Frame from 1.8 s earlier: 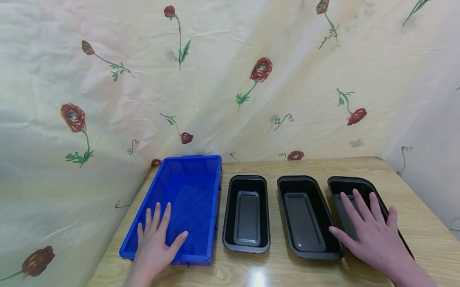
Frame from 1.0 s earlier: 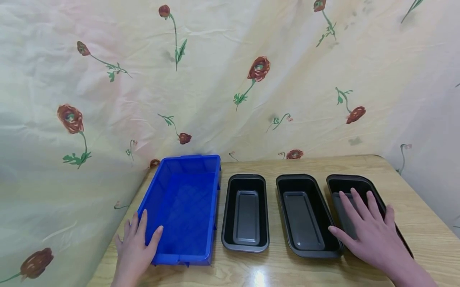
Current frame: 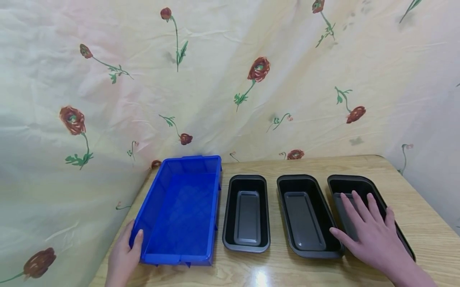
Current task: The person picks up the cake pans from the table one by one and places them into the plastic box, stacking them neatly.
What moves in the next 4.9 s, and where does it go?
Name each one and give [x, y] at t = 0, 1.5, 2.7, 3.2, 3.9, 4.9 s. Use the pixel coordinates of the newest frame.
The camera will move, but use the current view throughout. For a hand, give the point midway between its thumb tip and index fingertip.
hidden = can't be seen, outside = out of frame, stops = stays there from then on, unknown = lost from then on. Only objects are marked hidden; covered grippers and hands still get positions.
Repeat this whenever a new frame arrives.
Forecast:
right hand: [343, 212] [332, 212] [312, 213] [305, 215] [294, 217] [279, 225]

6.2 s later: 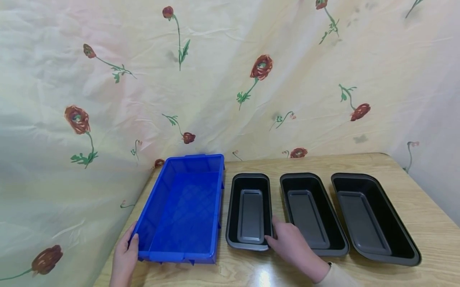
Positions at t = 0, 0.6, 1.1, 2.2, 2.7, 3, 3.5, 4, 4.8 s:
small black loaf pan: [250, 211] [250, 210] [249, 210] [250, 207] [250, 205] [250, 204] [247, 202] [245, 202] [243, 202]
right hand: [276, 229] [278, 222] [279, 219] [280, 216] [281, 214] [280, 213] [278, 212] [276, 210] [274, 208]

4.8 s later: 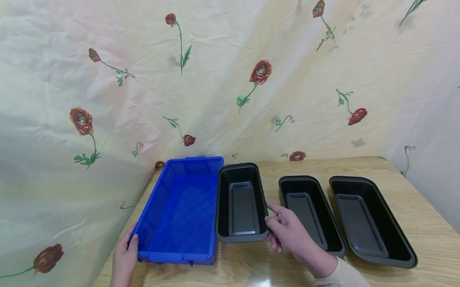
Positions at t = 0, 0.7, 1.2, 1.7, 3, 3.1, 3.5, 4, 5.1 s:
small black loaf pan: [242, 203] [235, 202] [232, 202] [229, 199] [213, 199] [212, 200] [204, 201] [198, 202] [192, 207]
right hand: [272, 209] [266, 207] [263, 207] [260, 205] [243, 204] [242, 205] [233, 206] [226, 206] [217, 208]

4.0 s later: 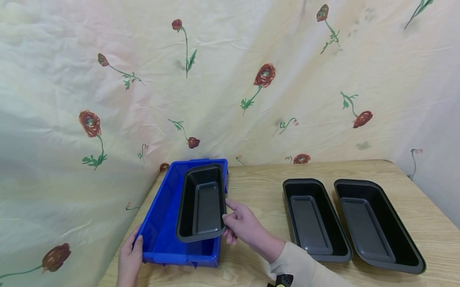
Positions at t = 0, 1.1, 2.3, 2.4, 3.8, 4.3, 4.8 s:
right hand: [230, 208] [222, 210] [220, 210] [220, 209] [217, 224] [217, 223] [226, 222]

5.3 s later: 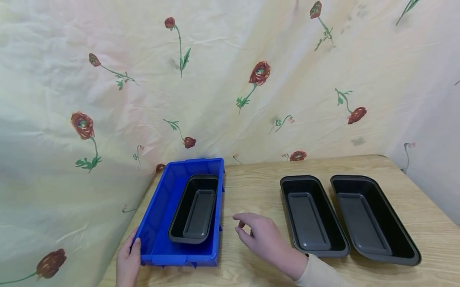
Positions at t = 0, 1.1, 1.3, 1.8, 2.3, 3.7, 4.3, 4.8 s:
right hand: [242, 223] [292, 226] [302, 226] [330, 229] [347, 235] [351, 240] [349, 235] [346, 231]

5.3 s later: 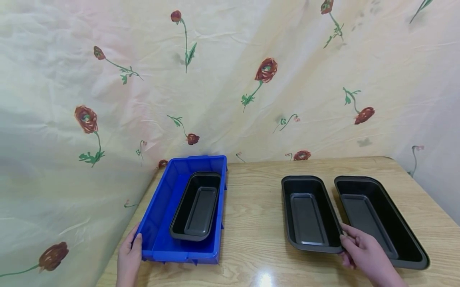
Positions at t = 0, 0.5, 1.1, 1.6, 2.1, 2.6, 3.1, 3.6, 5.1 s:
medium black loaf pan: [311, 214] [311, 208] [308, 204] [302, 202] [292, 200] [284, 199] [277, 199] [271, 198] [253, 198]
right hand: [348, 232] [349, 227] [346, 223] [340, 219] [329, 215] [322, 213] [314, 212] [310, 210] [290, 206]

